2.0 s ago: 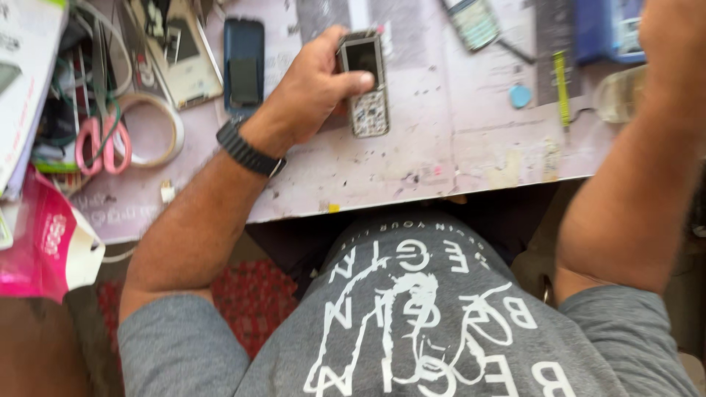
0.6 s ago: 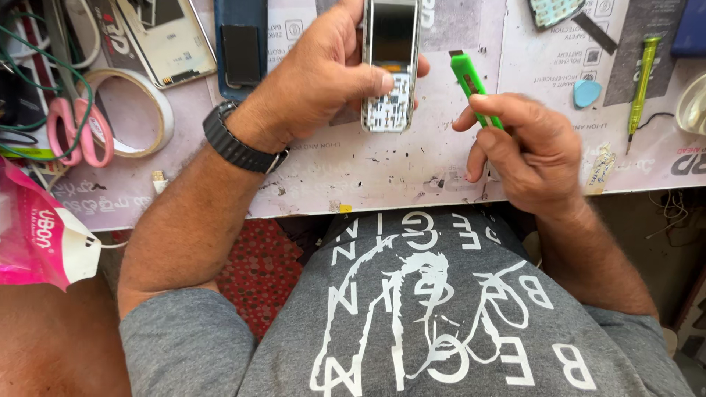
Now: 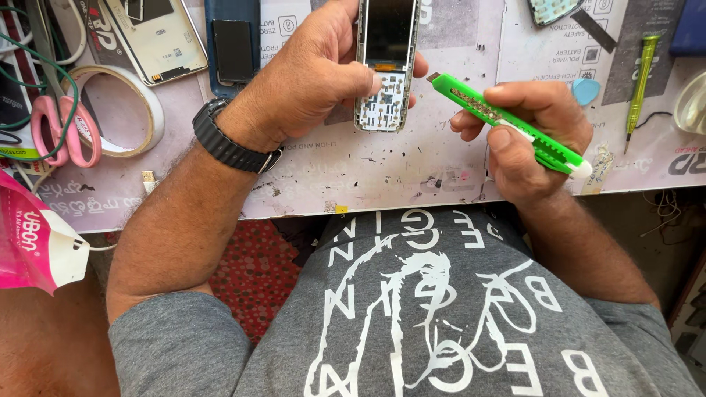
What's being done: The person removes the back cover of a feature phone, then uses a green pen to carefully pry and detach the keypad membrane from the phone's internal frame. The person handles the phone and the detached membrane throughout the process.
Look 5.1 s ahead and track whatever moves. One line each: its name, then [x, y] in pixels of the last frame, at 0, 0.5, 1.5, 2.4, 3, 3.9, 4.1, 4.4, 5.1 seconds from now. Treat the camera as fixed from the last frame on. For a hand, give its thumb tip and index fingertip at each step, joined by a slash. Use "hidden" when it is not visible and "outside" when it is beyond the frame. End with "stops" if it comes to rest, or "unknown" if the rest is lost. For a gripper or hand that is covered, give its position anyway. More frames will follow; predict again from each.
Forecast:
opened feature phone: [386, 58] [383, 68] [389, 66] [388, 73] [392, 76] [389, 74] [390, 66] [376, 36] [376, 31]
green utility knife: [509, 125] [486, 120] [494, 109] [487, 112] [495, 100] [488, 103] [505, 97] [498, 74] [497, 70]
white keypad membrane: [382, 104] [374, 114] [380, 112] [376, 119] [376, 118] [377, 117] [378, 110] [376, 79] [377, 78]
left hand: [371, 83]/[406, 22] [388, 96]/[404, 26] [381, 91]/[406, 31] [383, 92]/[413, 44] [387, 95]/[420, 40] [388, 92]/[414, 40] [387, 86]/[415, 22] [381, 58]/outside [385, 53]/outside
right hand: [500, 125]/[496, 95] [469, 120]/[467, 99] [481, 119]/[473, 101] [463, 122]/[459, 102] [480, 113]/[472, 96] [470, 117]/[463, 96] [521, 99]/[490, 85] [528, 81]/[518, 64] [522, 69]/[519, 64]

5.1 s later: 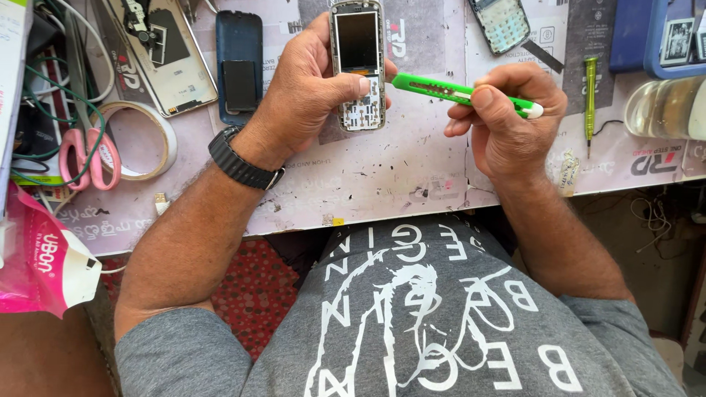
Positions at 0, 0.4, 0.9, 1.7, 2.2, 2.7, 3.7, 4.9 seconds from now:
right hand: [485, 93]/[483, 89] [473, 106]/[471, 94] [465, 108]/[472, 95] [470, 107]/[474, 96] [474, 100]/[474, 91] [466, 106]/[471, 96] [466, 110]/[469, 99] [468, 112]/[466, 84]

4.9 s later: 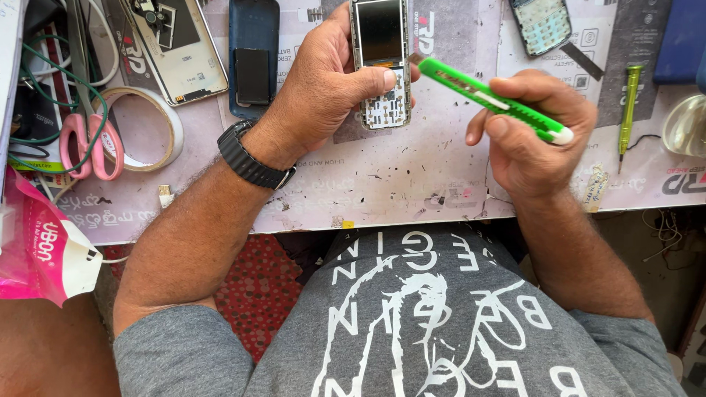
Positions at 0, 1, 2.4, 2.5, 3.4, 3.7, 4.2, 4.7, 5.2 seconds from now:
opened feature phone: [382, 58] [375, 41] [374, 52] stops
green utility knife: [493, 100] [490, 121] [493, 114] [494, 111] [500, 102] [486, 94] [498, 98] stops
white keypad membrane: [385, 100] [384, 85] [382, 97] [383, 96] [382, 92] stops
left hand: [394, 77]/[395, 20] [374, 73]/[386, 0] [381, 76]/[387, 11] [381, 76]/[387, 12] [382, 72]/[388, 7] [381, 69]/[386, 11] [384, 66]/[383, 14] stops
right hand: [501, 118]/[500, 88] [495, 130]/[495, 104] [507, 126]/[505, 104] [511, 122]/[504, 101] [470, 93]/[460, 73] [458, 91]/[436, 63] [441, 84]/[441, 65] [439, 83]/[444, 68] [438, 84]/[439, 65]

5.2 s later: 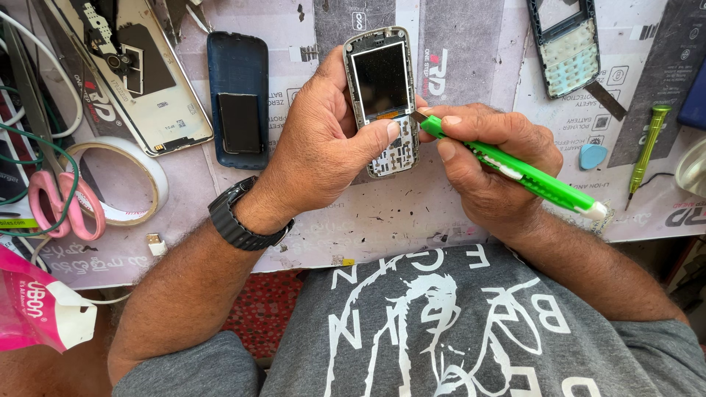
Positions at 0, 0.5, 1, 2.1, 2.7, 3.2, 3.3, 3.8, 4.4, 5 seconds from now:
green utility knife: [511, 167] [516, 157] [514, 153] [524, 134] [524, 121] [525, 135] [525, 143] [515, 175] [577, 142] [446, 40]
left hand: [393, 126]/[392, 63] [393, 125]/[392, 62] [393, 123]/[391, 61] [397, 128]/[401, 58] [399, 134]/[400, 65] [397, 137]/[401, 71] [399, 138]/[404, 71] [396, 138]/[404, 72] [387, 117]/[391, 60] [386, 107]/[380, 56]
right hand: [448, 140]/[451, 126] [448, 133]/[448, 120] [446, 136]/[448, 120] [459, 135]/[455, 121] [466, 136]/[454, 123] [455, 146]/[448, 125] [451, 150]/[447, 129] [439, 169]/[439, 154] [467, 136]/[481, 97] [392, 140]/[404, 119]

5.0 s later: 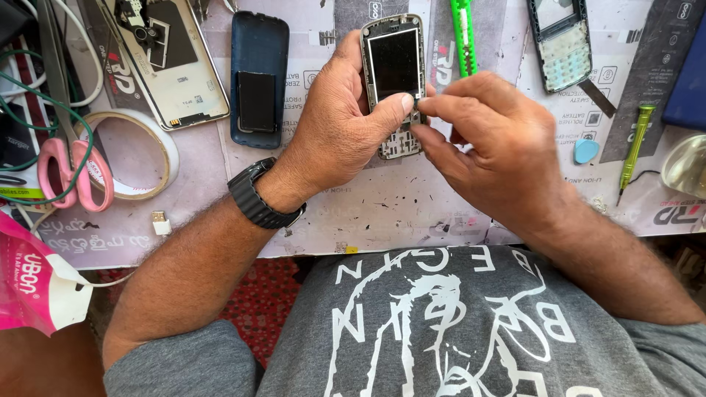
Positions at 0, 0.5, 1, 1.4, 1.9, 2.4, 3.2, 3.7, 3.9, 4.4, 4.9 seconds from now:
white keypad membrane: [400, 135] [401, 132] [402, 135] [400, 137] [404, 139] [402, 139] [394, 146] [404, 143] [401, 142] [398, 143] [398, 154]
left hand: [406, 97]/[403, 50] [399, 83]/[407, 56] [400, 83]/[410, 62] [400, 81]/[415, 57] [404, 100]/[415, 43] [403, 92]/[414, 58] [399, 86]/[417, 54] [398, 111]/[416, 43] [402, 110]/[417, 47] [397, 108]/[414, 47] [394, 102]/[408, 41]
right hand: [412, 126]/[424, 105] [416, 118]/[425, 108] [416, 123]/[426, 114] [418, 128]/[424, 120] [416, 131]/[430, 103] [414, 132]/[421, 123] [413, 137]/[416, 134] [416, 145]/[424, 113] [411, 137]/[423, 123] [418, 136]/[420, 140] [420, 147]/[414, 146]

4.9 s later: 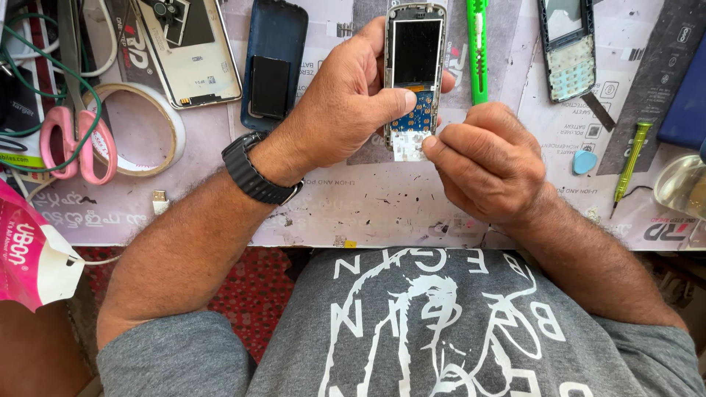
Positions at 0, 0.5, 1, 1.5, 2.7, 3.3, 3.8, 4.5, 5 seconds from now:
opened feature phone: [414, 75] [423, 76] [417, 71] [415, 66] [414, 57] [402, 56] [405, 62] [406, 49] [433, 69]
white keypad membrane: [410, 147] [413, 146] [412, 146] [413, 144] [418, 140] [414, 152] [419, 163] [496, 162] [575, 166]
left hand: [410, 96]/[429, 38] [415, 107]/[426, 22] [411, 99]/[427, 30] [414, 91]/[428, 21] [411, 100]/[424, 29] [406, 91]/[417, 30] [406, 103]/[424, 36] [402, 87]/[419, 27] [436, 78]/[440, 43]
right hand: [431, 142]/[428, 139] [429, 151]/[425, 146] [428, 151]/[425, 146] [426, 152]/[424, 147] [430, 135]/[428, 131] [429, 151]/[423, 151] [438, 154]/[429, 157] [497, 152]/[507, 144] [587, 177]/[599, 165]

